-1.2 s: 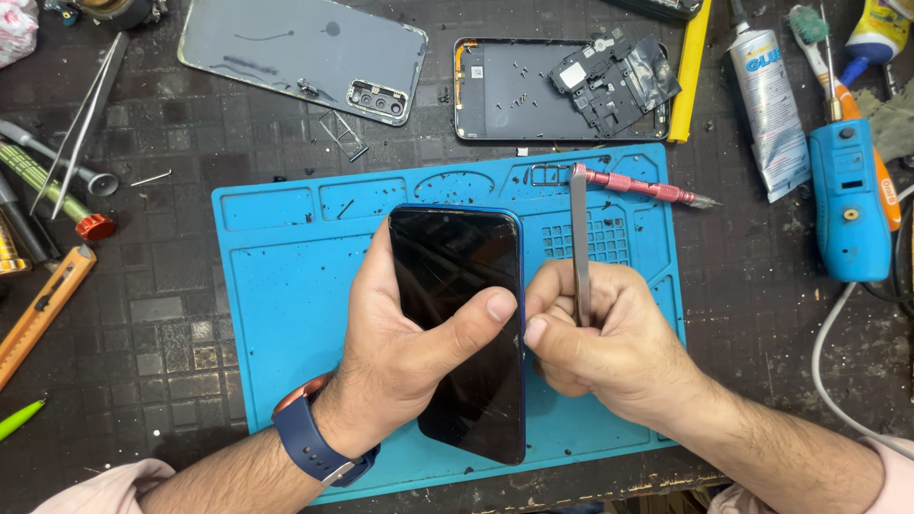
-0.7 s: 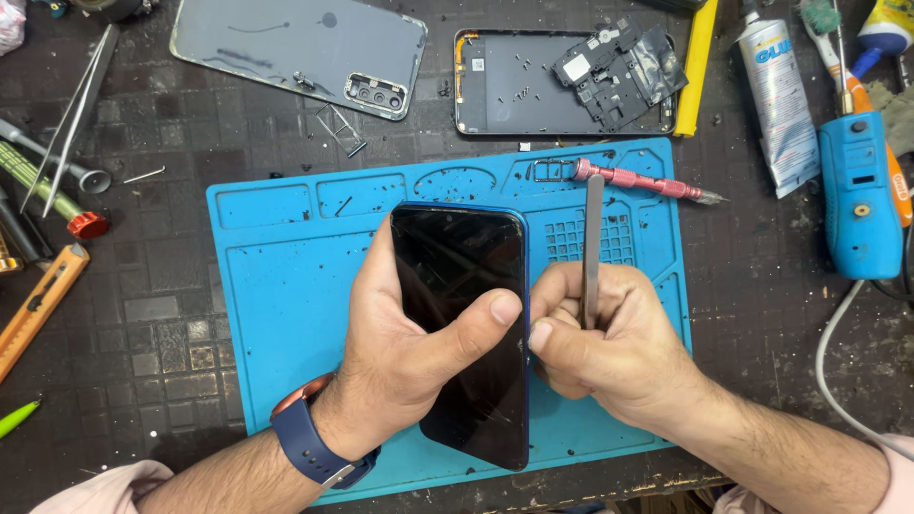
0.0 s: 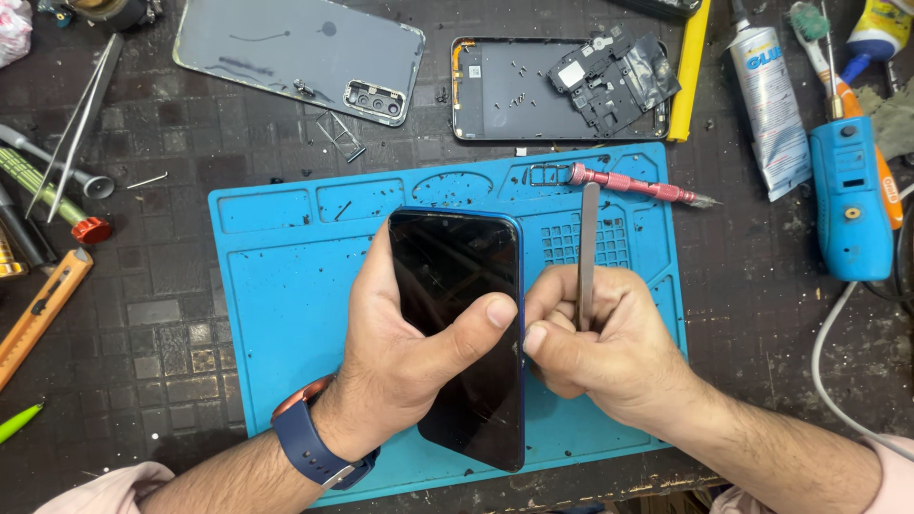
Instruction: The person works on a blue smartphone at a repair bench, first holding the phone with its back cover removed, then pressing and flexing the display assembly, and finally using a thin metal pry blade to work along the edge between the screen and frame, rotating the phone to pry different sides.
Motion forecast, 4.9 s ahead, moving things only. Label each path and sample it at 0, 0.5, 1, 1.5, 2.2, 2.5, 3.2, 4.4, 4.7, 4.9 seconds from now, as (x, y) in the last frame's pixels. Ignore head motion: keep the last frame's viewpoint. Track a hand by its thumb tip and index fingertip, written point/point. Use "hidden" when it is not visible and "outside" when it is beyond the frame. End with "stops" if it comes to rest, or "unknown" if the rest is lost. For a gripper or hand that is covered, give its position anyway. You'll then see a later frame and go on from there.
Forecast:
long metal tweezers: (587, 264) (583, 268) (584, 269) (592, 268) (579, 261) (642, 222) (654, 271) (662, 257) (653, 269) (647, 255)
left hand: (502, 305)/(475, 233) (496, 297)/(469, 225) (497, 295)/(470, 219) (499, 298)/(462, 208) (499, 294)/(472, 222) (499, 286)/(471, 210) (487, 285)/(470, 206) (496, 274)/(476, 209) (483, 276)/(467, 197) (477, 271)/(465, 196)
right hand: (534, 335)/(542, 338) (532, 344)/(536, 338) (534, 344)/(538, 340) (535, 344)/(542, 347) (543, 316)/(546, 330) (625, 276)/(612, 263) (636, 287)/(610, 275) (601, 281)/(606, 260) (575, 291)/(600, 267) (582, 288)/(606, 251)

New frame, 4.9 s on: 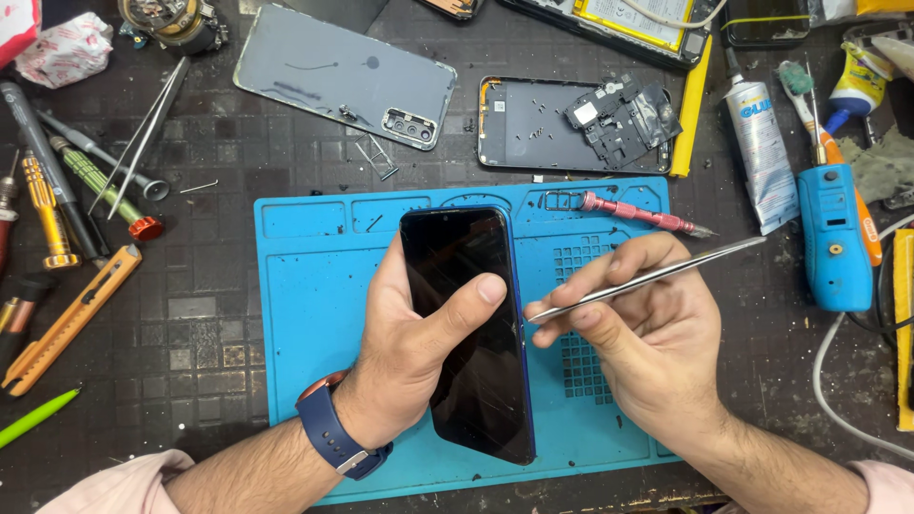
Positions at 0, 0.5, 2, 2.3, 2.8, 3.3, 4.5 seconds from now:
long metal tweezers: (648, 278) (661, 291) (689, 334) (689, 334) (696, 336) (697, 347) (692, 329)
left hand: (491, 283)/(481, 215) (489, 282)/(476, 210) (494, 289)/(466, 220) (494, 286)/(462, 214) (495, 291)/(469, 216) (493, 297)/(458, 224) (500, 303)/(465, 229)
right hand: (587, 306)/(610, 273) (582, 322)/(614, 291) (569, 341)/(585, 330) (568, 340)/(582, 329) (573, 348)/(594, 333) (559, 352)/(581, 344) (570, 342)/(586, 330)

